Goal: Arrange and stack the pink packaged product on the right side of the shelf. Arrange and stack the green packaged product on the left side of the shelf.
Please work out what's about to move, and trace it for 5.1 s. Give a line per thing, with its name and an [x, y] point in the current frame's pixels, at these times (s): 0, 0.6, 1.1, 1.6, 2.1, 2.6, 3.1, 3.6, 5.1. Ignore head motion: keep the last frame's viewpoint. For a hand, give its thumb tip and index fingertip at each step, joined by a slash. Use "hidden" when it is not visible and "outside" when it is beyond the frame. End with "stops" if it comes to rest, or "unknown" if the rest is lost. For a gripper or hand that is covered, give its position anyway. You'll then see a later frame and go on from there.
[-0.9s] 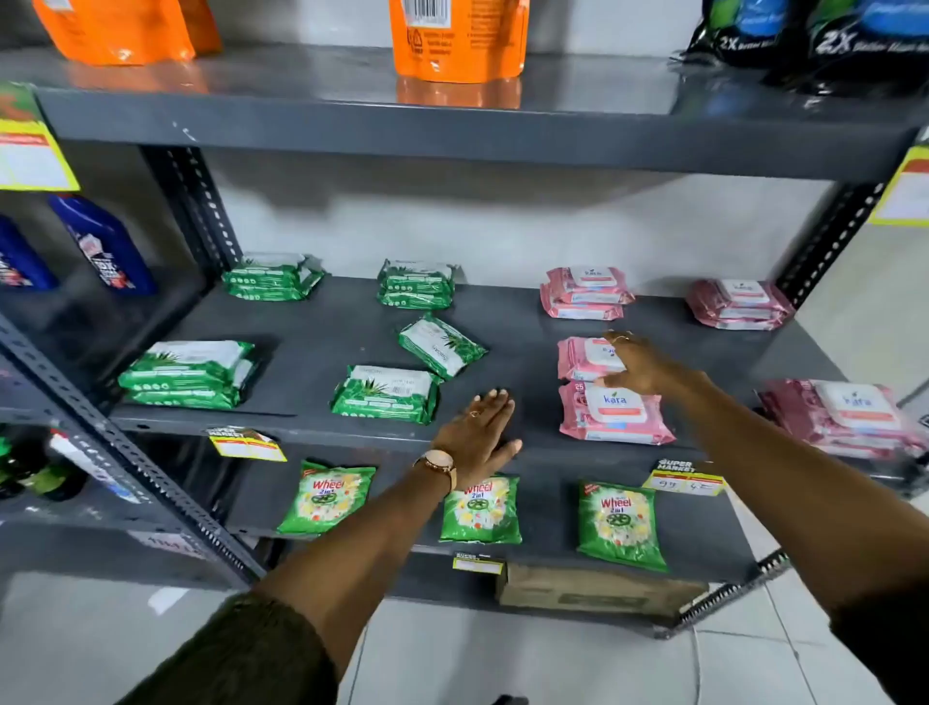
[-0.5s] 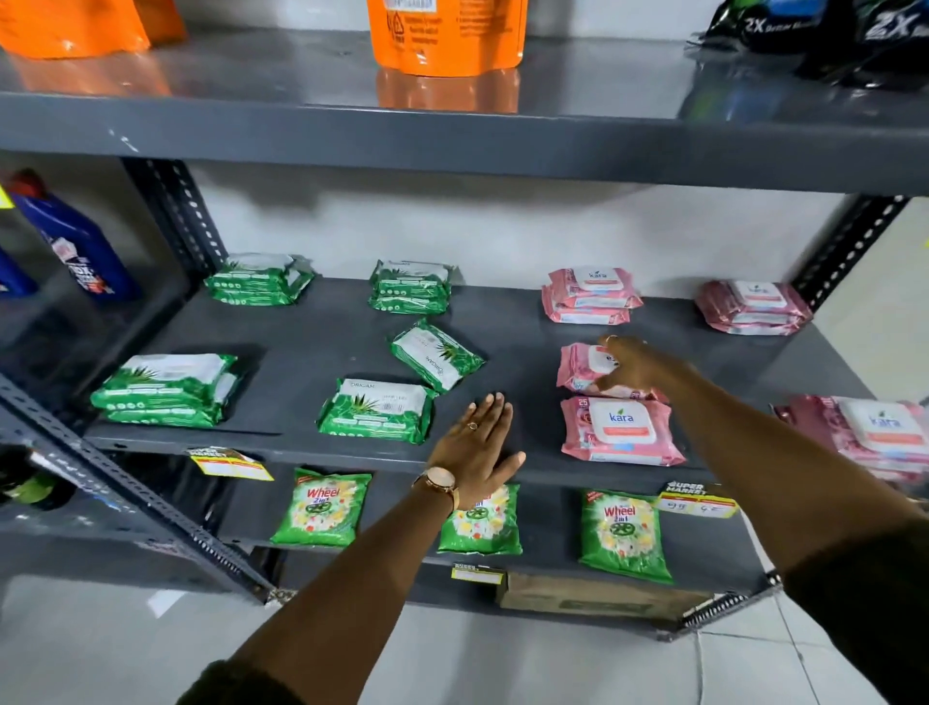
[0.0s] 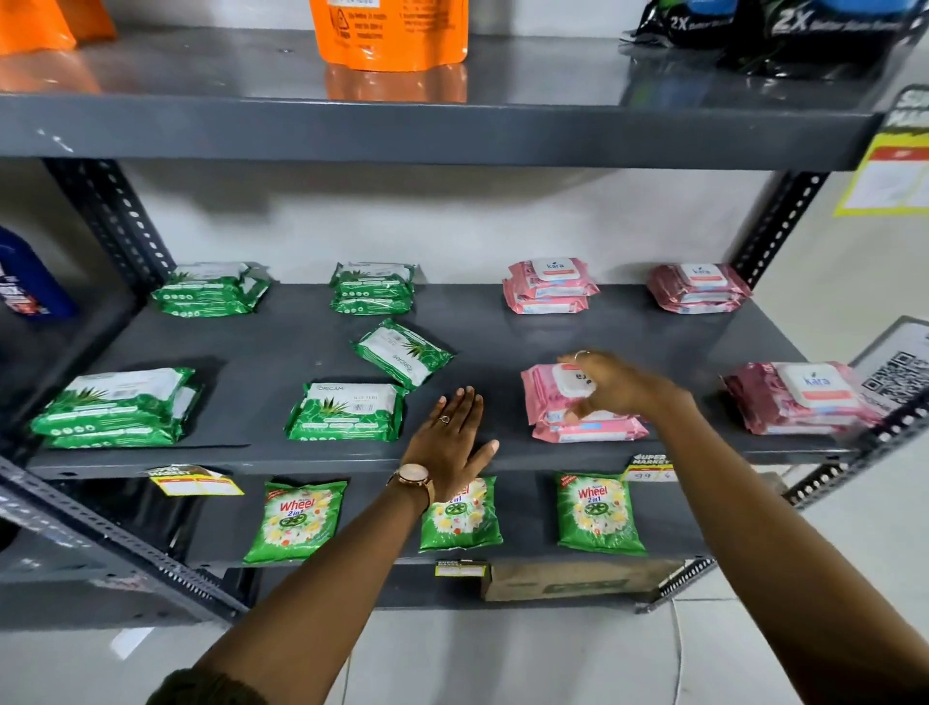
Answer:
pink Kara wipes pack: [572, 390] [590, 387] [581, 395] [583, 391] [590, 392] stops
green wipes pack: [402, 353] [402, 353] [402, 353] [402, 353] [402, 352] [407, 359] [358, 406] [350, 399] [348, 397]
left hand: [494, 442]/[476, 394] [494, 440]/[475, 393] [492, 441]/[476, 393] [492, 440]/[475, 394] [402, 359]/[438, 322] [384, 374]/[418, 334] [352, 449]/[360, 385] [285, 407]/[309, 387] [375, 411]/[346, 349]
right hand: [567, 420]/[563, 362] [582, 359]/[622, 351] [610, 416]/[581, 356] [592, 421]/[579, 358] [453, 412]/[457, 374] [433, 420]/[455, 385] [430, 426]/[454, 388] [432, 429]/[454, 390] [427, 408]/[458, 358]

